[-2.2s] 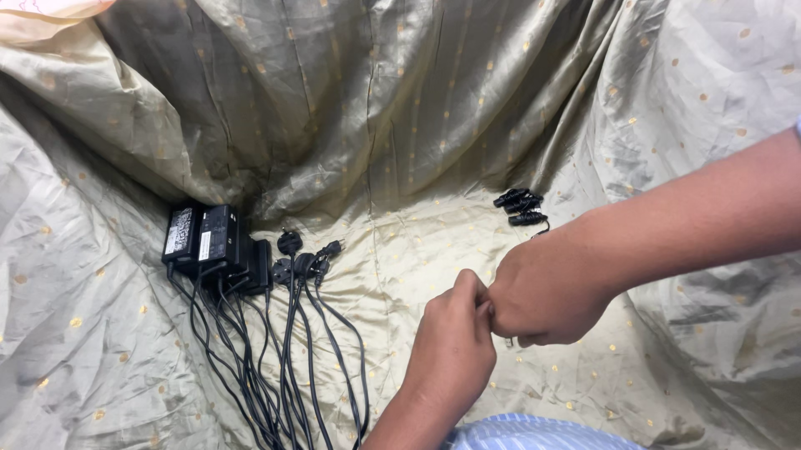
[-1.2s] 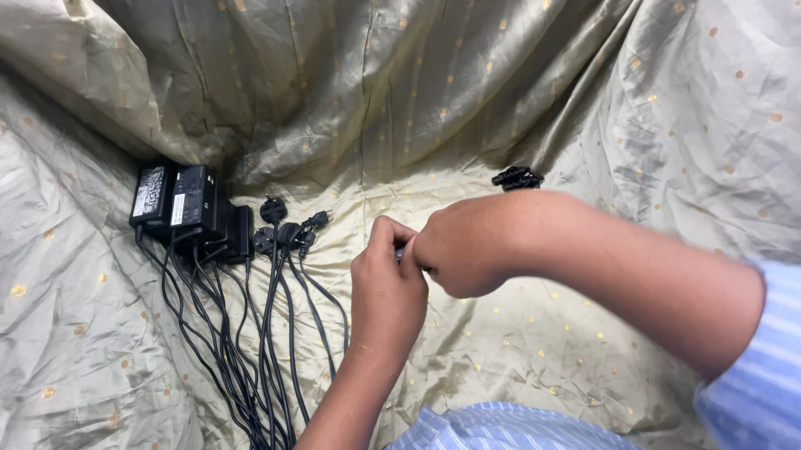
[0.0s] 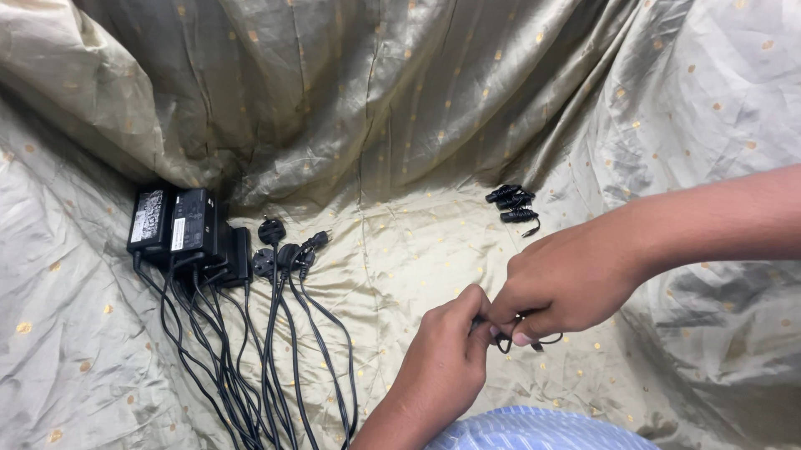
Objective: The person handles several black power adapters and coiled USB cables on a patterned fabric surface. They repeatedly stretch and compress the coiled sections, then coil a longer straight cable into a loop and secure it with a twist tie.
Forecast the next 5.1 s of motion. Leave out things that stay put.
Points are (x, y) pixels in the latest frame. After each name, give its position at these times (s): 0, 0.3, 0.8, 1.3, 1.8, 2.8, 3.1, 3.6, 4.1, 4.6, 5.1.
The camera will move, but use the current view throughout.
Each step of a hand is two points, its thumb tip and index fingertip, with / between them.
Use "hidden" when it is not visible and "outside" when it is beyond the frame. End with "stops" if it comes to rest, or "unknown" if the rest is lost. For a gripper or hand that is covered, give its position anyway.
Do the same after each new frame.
black USB cable with cylindrical end: (504, 331) (492, 327) (472, 306) (477, 292) (445, 256) (428, 247) (423, 244) (420, 252) (455, 294) (478, 341) (458, 278)
left hand: (487, 325)/(485, 322) (483, 324)/(473, 326) (471, 295)/(464, 300) (463, 291)/(460, 292) (438, 258)/(422, 245) (421, 245)/(422, 240) (413, 245)/(408, 243) (407, 245)/(404, 253) (444, 284)/(439, 292) (466, 325)/(460, 327) (444, 273)/(442, 275)
right hand: (519, 347)/(531, 338) (541, 361)/(556, 338) (492, 337)/(528, 320) (463, 269)/(473, 271) (446, 256)/(443, 262) (418, 277)/(419, 298) (431, 280)/(433, 295) (433, 315)/(434, 317) (472, 360)/(468, 357) (493, 404)/(494, 395) (469, 339)/(472, 332)

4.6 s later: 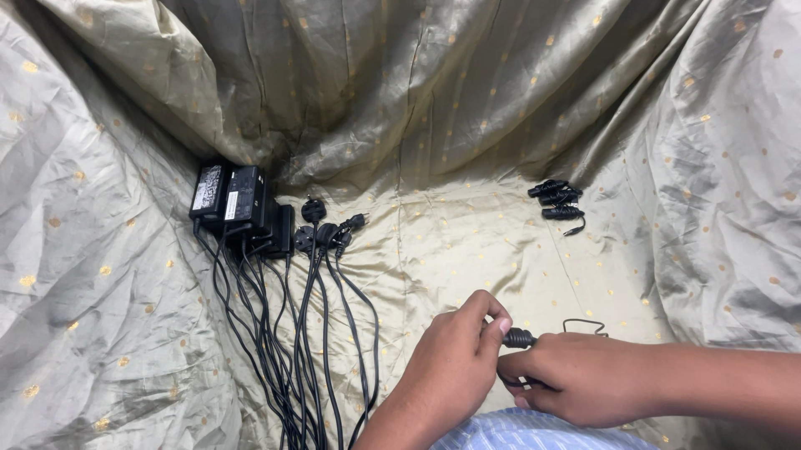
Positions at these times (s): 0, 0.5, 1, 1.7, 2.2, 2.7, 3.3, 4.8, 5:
black USB cable with cylindrical end: (514, 337) (500, 271) (455, 246) (468, 191) (465, 207) (510, 262) (503, 271) (506, 199) (523, 195)
left hand: (503, 319)/(497, 321) (487, 264)/(484, 266) (454, 237)/(444, 242) (454, 179)/(455, 187) (452, 199)/(437, 209) (500, 253)/(489, 259) (492, 262)/(480, 274) (489, 197)/(474, 203) (507, 195)/(491, 198)
right hand: (522, 404)/(525, 396) (505, 334)/(509, 328) (472, 271)/(469, 269) (474, 220)/(466, 236) (472, 250)/(476, 256) (532, 330)/(544, 317) (508, 340)/(532, 331) (504, 165)/(503, 177) (516, 145)/(514, 150)

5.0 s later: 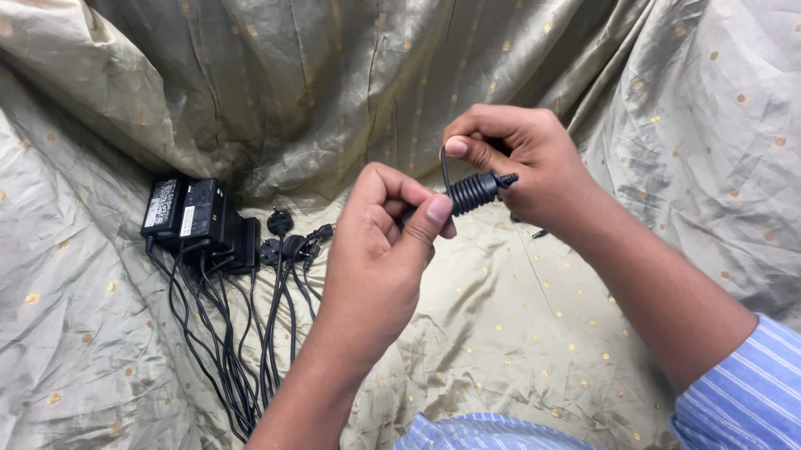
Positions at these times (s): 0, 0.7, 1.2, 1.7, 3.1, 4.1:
black USB cable with cylindrical end: (461, 196) (447, 232) (400, 228) (455, 244) (413, 242) (460, 273)
left hand: (440, 197)/(426, 201) (431, 228)/(419, 234) (388, 225)/(373, 238) (435, 248)/(429, 259) (393, 233)/(397, 257) (428, 240)/(427, 273)
right hand: (453, 147)/(453, 152) (438, 198)/(450, 205) (412, 290)/(424, 297) (434, 214)/(436, 228) (412, 281)/(417, 298) (442, 234)/(442, 248)

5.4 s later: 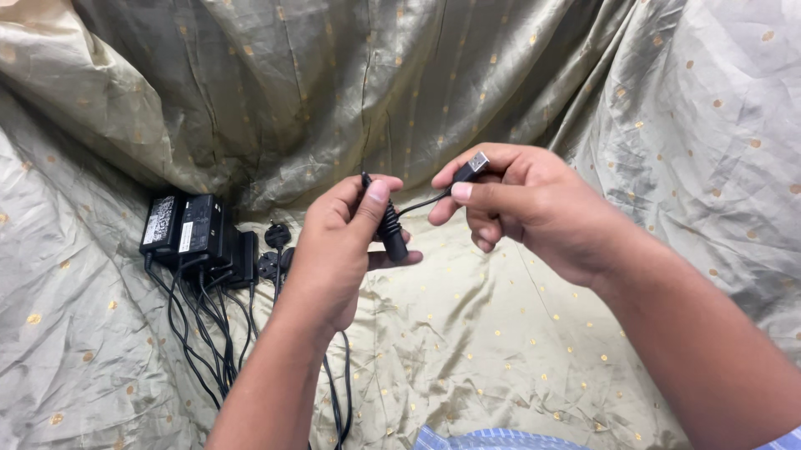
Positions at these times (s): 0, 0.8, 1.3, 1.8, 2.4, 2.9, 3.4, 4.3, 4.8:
black USB cable with cylindrical end: (389, 225) (370, 197) (380, 196) (383, 195) (390, 217) (389, 244) (367, 249) (390, 287) (406, 292)
left hand: (386, 182)/(405, 185) (340, 166)/(361, 167) (363, 168)/(359, 161) (386, 181)/(372, 170) (393, 207)/(377, 195) (405, 224)/(397, 218) (385, 214)/(362, 214) (381, 268)/(383, 269) (406, 297)/(392, 290)
right hand: (456, 190)/(438, 182) (415, 152)/(406, 159) (420, 162)/(417, 184) (429, 172)/(425, 190) (425, 200)/(430, 225) (417, 217)/(425, 230) (426, 215)/(423, 236) (402, 278)/(397, 262) (420, 303)/(412, 286)

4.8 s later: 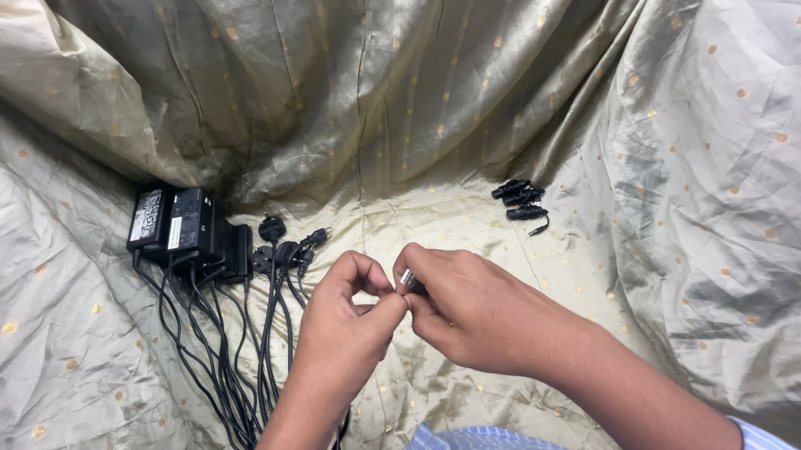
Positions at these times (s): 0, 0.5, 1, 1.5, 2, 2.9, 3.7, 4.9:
black USB cable with cylindrical end: (403, 290) (397, 290) (401, 323) (414, 292) (406, 288) (375, 262) (391, 255) (381, 251)
left hand: (403, 294)/(388, 287) (402, 285)/(393, 283) (411, 296)/(411, 288) (419, 289)/(429, 279) (410, 266)/(417, 263) (380, 222)/(375, 212) (422, 247)/(411, 216) (407, 239)/(411, 214)
right hand: (417, 302)/(410, 284) (406, 285)/(413, 270) (421, 299)/(425, 280) (426, 280)/(436, 266) (421, 259)/(424, 256) (403, 201)/(409, 205) (435, 215)/(430, 212) (430, 246)/(423, 229)

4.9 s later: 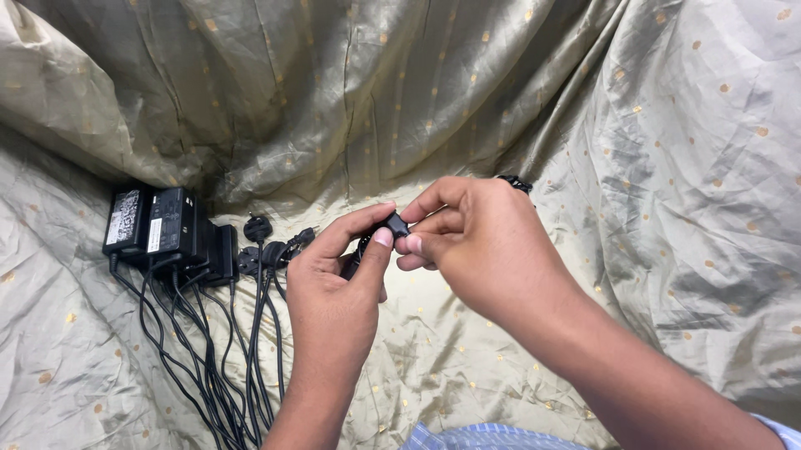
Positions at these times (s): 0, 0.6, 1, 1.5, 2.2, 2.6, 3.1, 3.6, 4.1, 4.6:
black USB cable with cylindrical end: (364, 249) (347, 250) (360, 252) (359, 284) (360, 270) (367, 267) (356, 248) (324, 249) (337, 246) (339, 243)
left hand: (391, 235)/(394, 209) (340, 220)/(353, 204) (366, 231)/(382, 212) (353, 252)/(375, 240) (351, 239)/(370, 219) (360, 244)/(379, 221) (349, 222)/(355, 196) (355, 250)/(337, 212) (360, 251)/(340, 225) (358, 244)/(341, 221)
right hand: (415, 241)/(407, 224) (368, 247)/(366, 232) (376, 251)/(394, 214) (393, 227)/(362, 227) (393, 244)/(381, 226) (389, 235)/(386, 222) (367, 216)/(378, 203) (345, 231)/(364, 216) (365, 232)/(370, 220) (372, 235)/(367, 225)

